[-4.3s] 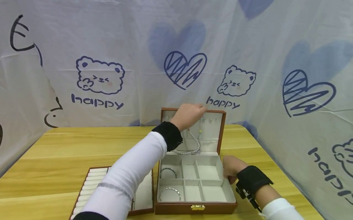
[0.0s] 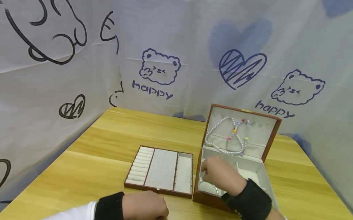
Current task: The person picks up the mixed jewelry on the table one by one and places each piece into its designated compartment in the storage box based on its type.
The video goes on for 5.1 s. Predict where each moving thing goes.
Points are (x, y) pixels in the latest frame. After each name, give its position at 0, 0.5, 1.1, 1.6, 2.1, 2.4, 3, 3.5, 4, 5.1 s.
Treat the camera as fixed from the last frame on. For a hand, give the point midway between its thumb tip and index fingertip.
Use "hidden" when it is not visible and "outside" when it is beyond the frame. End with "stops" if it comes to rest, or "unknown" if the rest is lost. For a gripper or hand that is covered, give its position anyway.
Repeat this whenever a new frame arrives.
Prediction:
jewelry tray with white lining: (161, 170) (161, 170) (161, 170) (161, 170) (161, 170) (161, 170) (161, 170) (161, 169) (155, 168) (174, 176)
left hand: (158, 216) (156, 217) outside (147, 166) (145, 157) (140, 158) (135, 165) (134, 167) (127, 167) (130, 176)
right hand: (204, 174) (179, 187) (177, 187) (178, 187) (178, 186) (178, 187) (179, 188) (181, 176) (182, 170) (211, 180)

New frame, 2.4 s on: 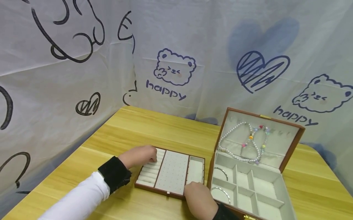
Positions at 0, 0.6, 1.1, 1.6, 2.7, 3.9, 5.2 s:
jewelry tray with white lining: (172, 173) (172, 173) (172, 172) (166, 170) (187, 181) (268, 200) (254, 186)
left hand: (152, 158) (146, 165) (145, 167) (138, 167) (143, 178) (217, 182) (214, 174)
right hand: (189, 192) (190, 193) (193, 181) (193, 174) (225, 189) (312, 218) (284, 198)

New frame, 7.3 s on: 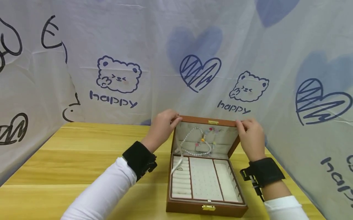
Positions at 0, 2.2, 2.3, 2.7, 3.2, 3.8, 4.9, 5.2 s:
brown jewelry box: (206, 166) (207, 181) stops
left hand: (180, 120) (173, 185) (176, 185) (183, 188) (181, 189) (186, 189) (209, 189) (194, 191)
right hand: (233, 124) (238, 190) (236, 190) (231, 189) (232, 189) (230, 192) (210, 191) (232, 191)

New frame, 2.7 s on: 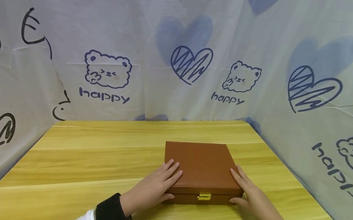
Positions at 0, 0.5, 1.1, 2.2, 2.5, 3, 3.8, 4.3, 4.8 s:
left hand: (177, 181) (175, 182) (180, 181) (203, 181) (189, 183) (180, 180) (202, 183) (203, 182) (201, 186)
right hand: (225, 180) (226, 179) (224, 182) (204, 183) (225, 182) (232, 183) (228, 185) (205, 184) (205, 185)

